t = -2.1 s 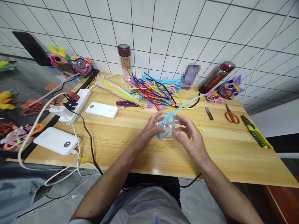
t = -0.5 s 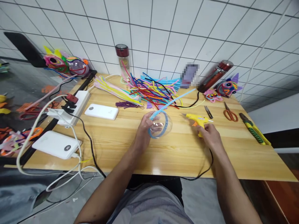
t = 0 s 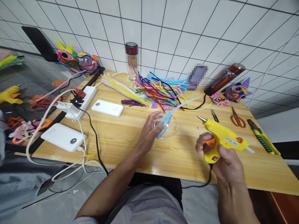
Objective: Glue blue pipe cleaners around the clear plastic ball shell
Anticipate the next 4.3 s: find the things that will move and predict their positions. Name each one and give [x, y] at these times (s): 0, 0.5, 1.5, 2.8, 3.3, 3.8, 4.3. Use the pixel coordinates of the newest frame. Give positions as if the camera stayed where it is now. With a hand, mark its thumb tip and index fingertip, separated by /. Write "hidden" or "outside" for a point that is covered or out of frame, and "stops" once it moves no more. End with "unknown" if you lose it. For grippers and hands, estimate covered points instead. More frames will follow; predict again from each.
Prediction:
yellow hot glue gun: [221, 137] [199, 132] [198, 129] stops
right hand: [218, 143]/[204, 139] [192, 142]/[183, 138] [190, 136]/[184, 137] stops

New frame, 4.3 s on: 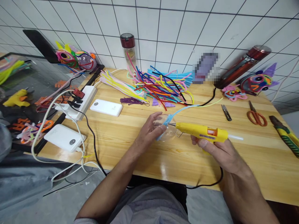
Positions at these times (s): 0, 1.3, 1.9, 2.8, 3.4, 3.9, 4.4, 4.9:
blue pipe cleaner: [170, 118] [166, 114] [174, 118] [180, 125] [179, 125] [171, 120] [169, 120] [167, 119]
yellow hot glue gun: [203, 132] [200, 129] [188, 141] [188, 141] [188, 141] [188, 141] hidden hidden
left hand: [166, 126]/[162, 113] [161, 121]/[158, 109] [168, 131]/[163, 113] [173, 141]/[168, 119] [172, 140]/[167, 120] [168, 131]/[163, 118] [165, 131]/[160, 119] [162, 128]/[159, 119]
right hand: [195, 139]/[190, 140] [200, 130]/[198, 130] [202, 133]/[202, 131] [175, 126]/[178, 117] [173, 127]/[176, 118] [170, 139]/[182, 119] [166, 138]/[175, 122] [165, 138]/[172, 122]

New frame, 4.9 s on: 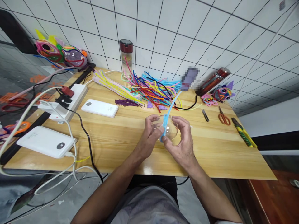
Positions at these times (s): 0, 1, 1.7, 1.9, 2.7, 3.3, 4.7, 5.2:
clear plastic ball shell: [166, 129] [162, 123] [161, 123] [160, 123] [161, 123] [163, 123] [166, 123] [166, 120]
blue pipe cleaner: [166, 119] [159, 112] [157, 113] [157, 113] [157, 113] [159, 113] [161, 111] [164, 109]
left hand: [162, 126]/[158, 119] [159, 126]/[151, 115] [157, 126]/[150, 115] [157, 125]/[151, 115] [155, 124]/[151, 116] [155, 123]/[153, 115] [160, 115]/[153, 114] [165, 118]/[153, 111]
right hand: [164, 135]/[171, 120] [160, 131]/[164, 114] [159, 131]/[162, 114] [159, 132]/[161, 115] [159, 133]/[161, 115] [161, 132]/[163, 116] [164, 130]/[170, 112] [165, 126]/[170, 109]

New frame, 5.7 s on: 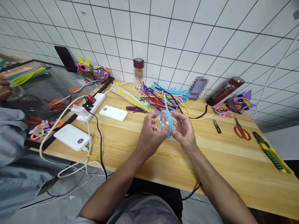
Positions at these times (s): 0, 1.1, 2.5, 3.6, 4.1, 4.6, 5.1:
clear plastic ball shell: [165, 124] [185, 101] [188, 106] [191, 110] [190, 111] [189, 111] [188, 109]
blue pipe cleaner: [169, 115] [184, 91] [195, 103] [198, 105] [196, 105] [193, 106] [189, 102]
left hand: [168, 126]/[159, 115] [187, 95]/[177, 90] [194, 114]/[193, 98] [196, 117]/[199, 102] [195, 118]/[199, 103] [196, 110]/[195, 102] [191, 106]/[187, 100]
right hand: [169, 132]/[173, 115] [179, 112]/[192, 96] [201, 98]/[200, 97] [202, 96]/[199, 102] [201, 97]/[198, 101] [196, 99]/[195, 102] [207, 101]/[205, 99]

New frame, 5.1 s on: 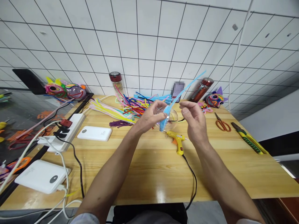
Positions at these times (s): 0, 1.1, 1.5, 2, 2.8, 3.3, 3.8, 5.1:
clear plastic ball shell: [167, 118] [148, 126] [149, 131] [146, 133] [151, 140] [151, 141] stops
blue pipe cleaner: [167, 111] [143, 116] [145, 122] [144, 124] [149, 130] [152, 133] [153, 132] [154, 133]
yellow hot glue gun: [178, 140] [181, 132] [187, 131] [182, 131] [176, 130] [179, 132] stops
left hand: [169, 115]/[166, 108] [143, 121]/[141, 114] [145, 127]/[144, 121] [144, 128]/[143, 122] [148, 135]/[150, 128] [152, 138]/[152, 131] [154, 139]/[154, 130] [155, 140]/[155, 131]
right hand: [181, 108]/[181, 105] [181, 134]/[184, 139] [186, 136]/[183, 137] [179, 135]/[176, 137] [172, 137]/[170, 140] [176, 139]/[174, 144] [176, 139]/[173, 145] [176, 139]/[176, 146]

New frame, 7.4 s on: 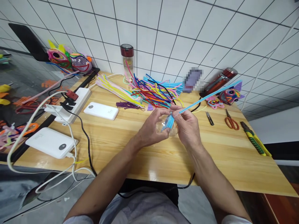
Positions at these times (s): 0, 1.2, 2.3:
left hand: [169, 130]/[171, 115] [168, 121]/[168, 118] [171, 120]/[168, 117]
right hand: [172, 110]/[170, 109] [165, 115]/[167, 114] [169, 114]/[170, 115]

